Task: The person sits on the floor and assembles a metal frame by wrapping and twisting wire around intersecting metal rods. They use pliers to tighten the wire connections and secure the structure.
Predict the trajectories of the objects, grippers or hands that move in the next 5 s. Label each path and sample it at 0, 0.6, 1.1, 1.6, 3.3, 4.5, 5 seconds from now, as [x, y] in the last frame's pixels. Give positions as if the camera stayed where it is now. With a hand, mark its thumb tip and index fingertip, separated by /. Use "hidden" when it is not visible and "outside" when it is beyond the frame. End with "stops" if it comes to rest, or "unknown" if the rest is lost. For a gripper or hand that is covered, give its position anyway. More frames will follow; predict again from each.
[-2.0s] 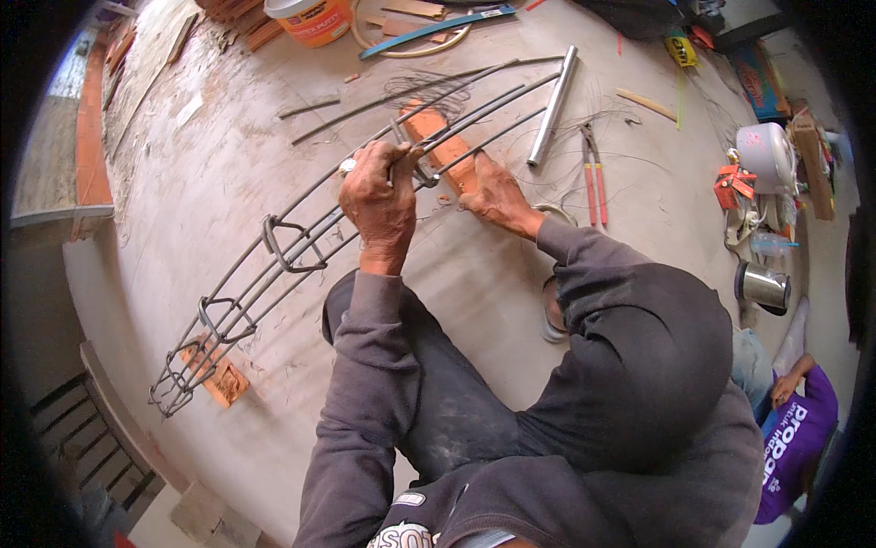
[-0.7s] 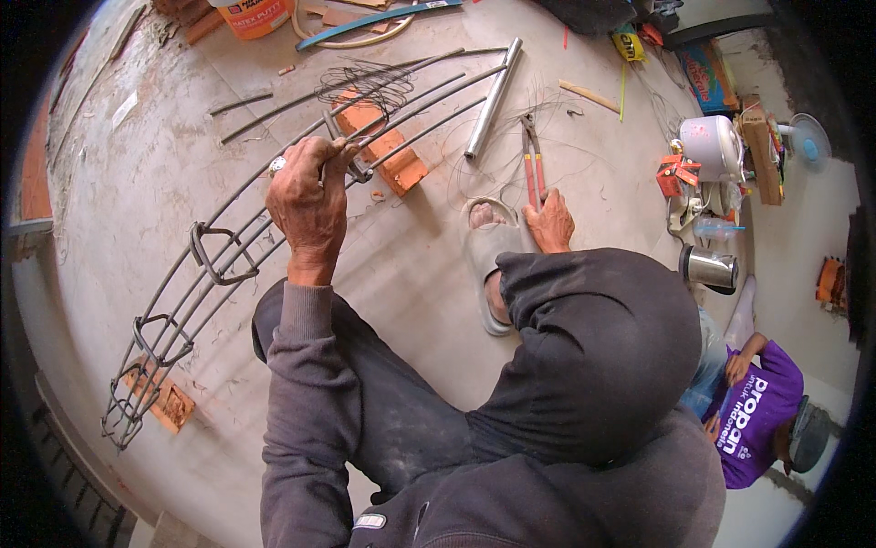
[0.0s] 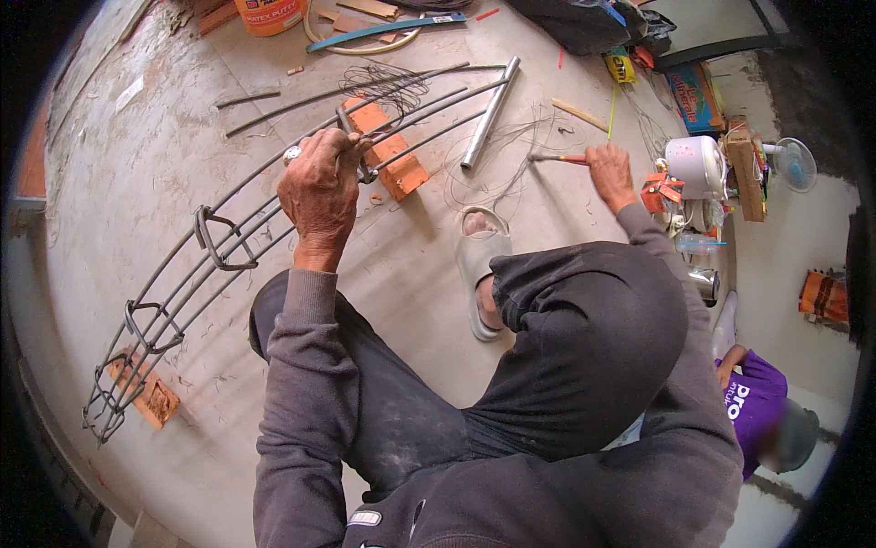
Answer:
red-handled pliers: [568, 159] [614, 146] [607, 98] [574, 75] [405, 100] [395, 100] [397, 103]
left hand: [366, 143]/[350, 145] [370, 142]/[355, 147] [373, 158]/[360, 137] [377, 156]/[360, 137] [382, 155]/[365, 125] [367, 152]/[364, 129] [380, 157]/[369, 128]
right hand: [594, 160]/[595, 159] [600, 186]/[590, 180] [600, 128]/[569, 87] [603, 116]/[556, 53] [475, 74]/[425, 28] [457, 63]/[421, 37] [461, 67]/[425, 38]

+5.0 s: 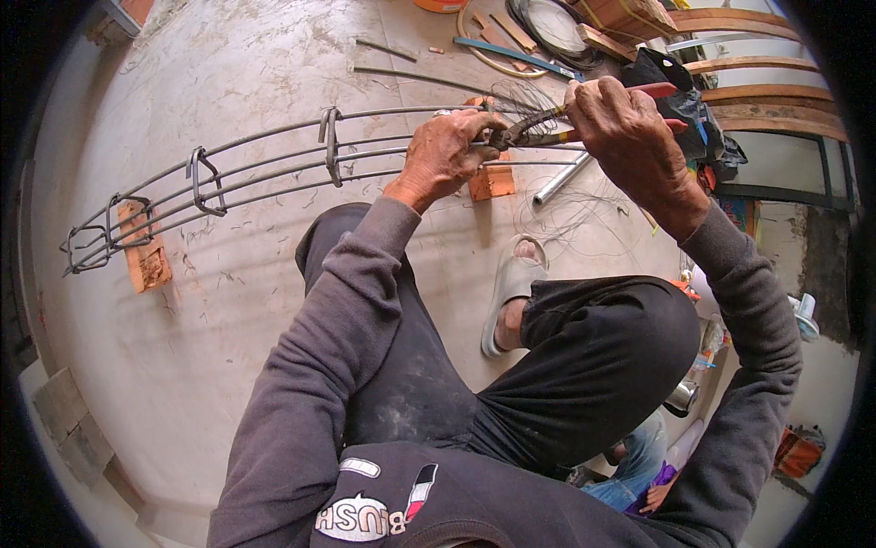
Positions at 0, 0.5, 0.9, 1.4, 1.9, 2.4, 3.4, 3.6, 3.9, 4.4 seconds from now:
red-handled pliers: [564, 123] [566, 122] [565, 122] [565, 126] [566, 134] [570, 160] [575, 146] [575, 142] [568, 141] [569, 163]
left hand: [497, 156]/[499, 128] [500, 159]/[497, 126] [501, 158]/[496, 126] [498, 153]/[495, 127] [490, 155]/[494, 131] [490, 155]/[495, 130] [590, 167]/[576, 138] [571, 166]/[564, 128] [485, 164]/[479, 142] [491, 158]/[478, 149]
right hand: [596, 122]/[584, 89] [595, 125]/[581, 79] [596, 121]/[585, 87] [600, 114]/[592, 94] [593, 142]/[598, 117] [617, 185]/[608, 184] [607, 158]/[601, 128] [607, 143]/[605, 114] [601, 136]/[613, 129] [629, 201]/[608, 196]

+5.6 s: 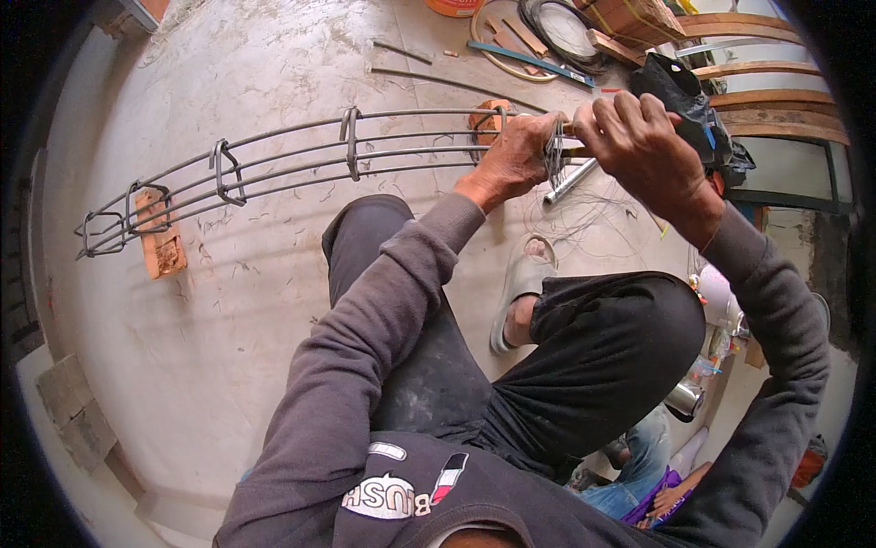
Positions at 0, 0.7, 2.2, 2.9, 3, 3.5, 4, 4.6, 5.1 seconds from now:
red-handled pliers: [578, 141] [571, 135] [586, 149] [579, 156] [576, 165] [577, 170] [583, 157] [574, 151] [574, 183]
bundle of thin tie wire: [554, 151] [533, 207] [533, 207] [533, 207] [533, 207] [565, 203] [578, 182] [550, 145] [550, 145]
left hand: [564, 157]/[559, 134] [496, 162]/[489, 149] [574, 155]/[568, 136] [495, 158]/[490, 155] [494, 156]/[489, 154] [567, 170]/[586, 121] [577, 157]/[578, 134] [499, 164]/[493, 149] [491, 162]/[492, 155]
right hand: [602, 135]/[607, 114] [602, 134]/[617, 135] [604, 148]/[610, 124] [621, 170]/[614, 168] [627, 195]/[612, 194] [622, 206]/[613, 204] [617, 159]/[609, 128] [616, 154]/[612, 133] [627, 227]/[598, 220]

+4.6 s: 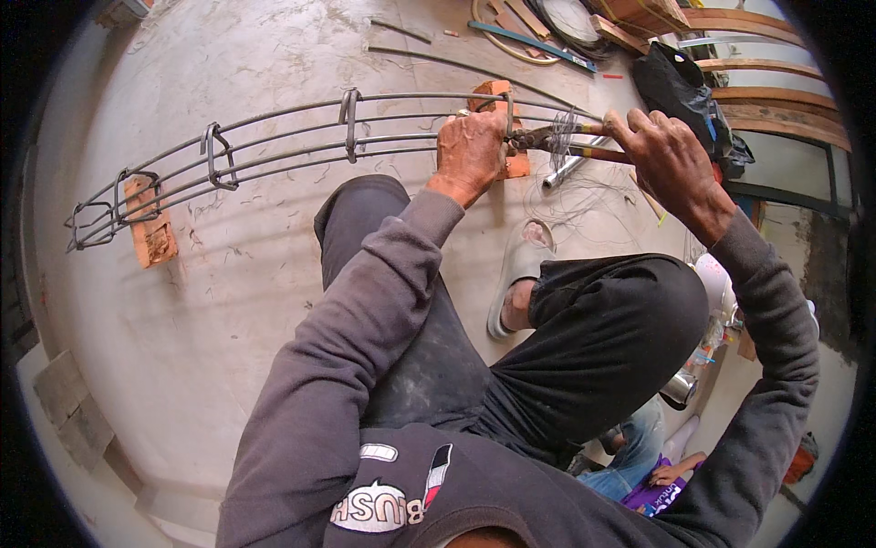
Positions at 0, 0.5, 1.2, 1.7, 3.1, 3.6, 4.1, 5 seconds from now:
red-handled pliers: [582, 140] [581, 172] [597, 166] [592, 150] [590, 167] [586, 167] [585, 168] [597, 183]
bundle of thin tie wire: [561, 140] [561, 140] hidden hidden [576, 185] [565, 193] hidden hidden
left hand: [504, 148]/[498, 132] [496, 146]/[497, 138] [593, 154]/[594, 121] [576, 159]/[582, 114] [577, 152]/[593, 115] [577, 158]/[580, 146] [570, 163]/[573, 111] [614, 210]/[619, 143]
right hand: [625, 145]/[622, 124] [632, 220]/[603, 209] [627, 189]/[622, 174] [621, 151]/[623, 126] [625, 183]/[632, 176] [619, 182]/[622, 180] [625, 198]/[623, 205] [631, 204]/[627, 210]

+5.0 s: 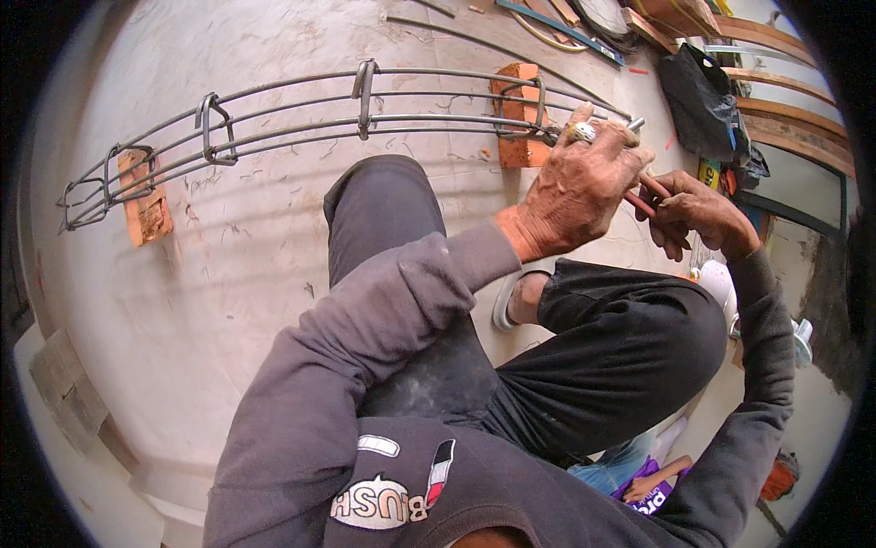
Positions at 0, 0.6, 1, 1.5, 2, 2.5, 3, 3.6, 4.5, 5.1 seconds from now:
red-handled pliers: [627, 186] [618, 164] [616, 161] [610, 167] [615, 174] [618, 173] [613, 158] [608, 189] [616, 187] [618, 174]
bundle of thin tie wire: hidden [609, 182] [606, 175] [602, 187] [602, 182] [602, 180] [615, 159] [587, 208] hidden hidden
left hand: [643, 218]/[656, 149] [589, 165]/[577, 153] [582, 150]/[590, 151] [573, 148]/[581, 152] [574, 150]/[583, 152] [577, 150]/[587, 150] [580, 145]/[593, 149] [580, 207]/[582, 167] [616, 195]/[615, 170] [632, 190]/[634, 175]
right hand: [658, 212]/[652, 217] [670, 202]/[671, 194] [667, 198]/[668, 191] [666, 185]/[664, 187] [668, 202]/[660, 195] [656, 210]/[648, 163] [653, 175]/[656, 149] [630, 234]/[610, 235] [642, 231]/[643, 229] [649, 192]/[651, 177]

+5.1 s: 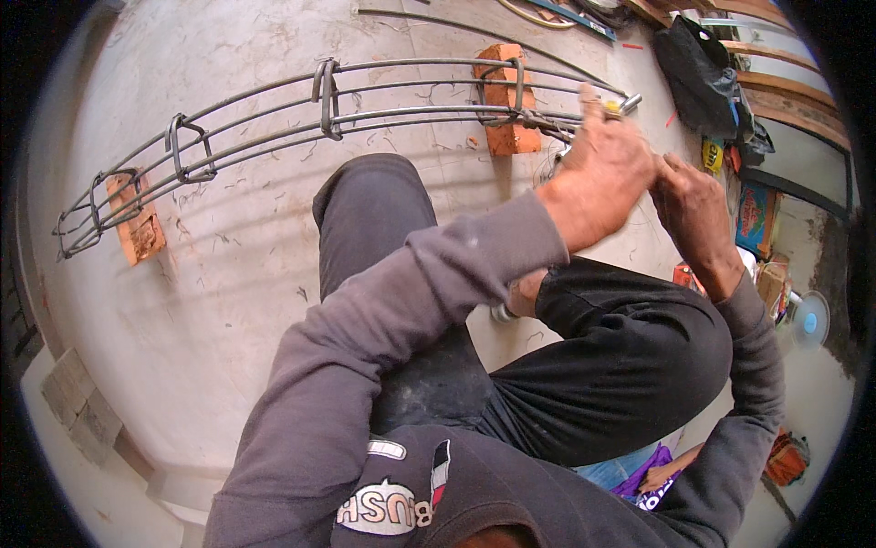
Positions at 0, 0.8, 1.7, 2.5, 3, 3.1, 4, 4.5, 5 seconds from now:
red-handled pliers: [616, 158] [616, 166] [609, 158] [600, 210] [539, 225] [532, 229] [509, 212] stops
bundle of thin tie wire: hidden hidden hidden [609, 166] [600, 116] [565, 75] [614, 110] [649, 128] [622, 116]
left hand: [631, 175]/[633, 158] [626, 171]/[623, 150] [634, 189]/[638, 157] [594, 187]/[590, 154] [595, 124]/[589, 120] [586, 89]/[585, 93] [604, 151]/[611, 114] [541, 92]/[535, 73] [527, 66]/[484, 81]
right hand: [651, 176]/[652, 159] [646, 201]/[648, 178] [641, 189]/[636, 176] [632, 251]/[609, 245] [576, 232]/[554, 207] [563, 237]/[547, 214] [601, 163]/[572, 126] [623, 149]/[600, 135] [599, 131]/[580, 119]

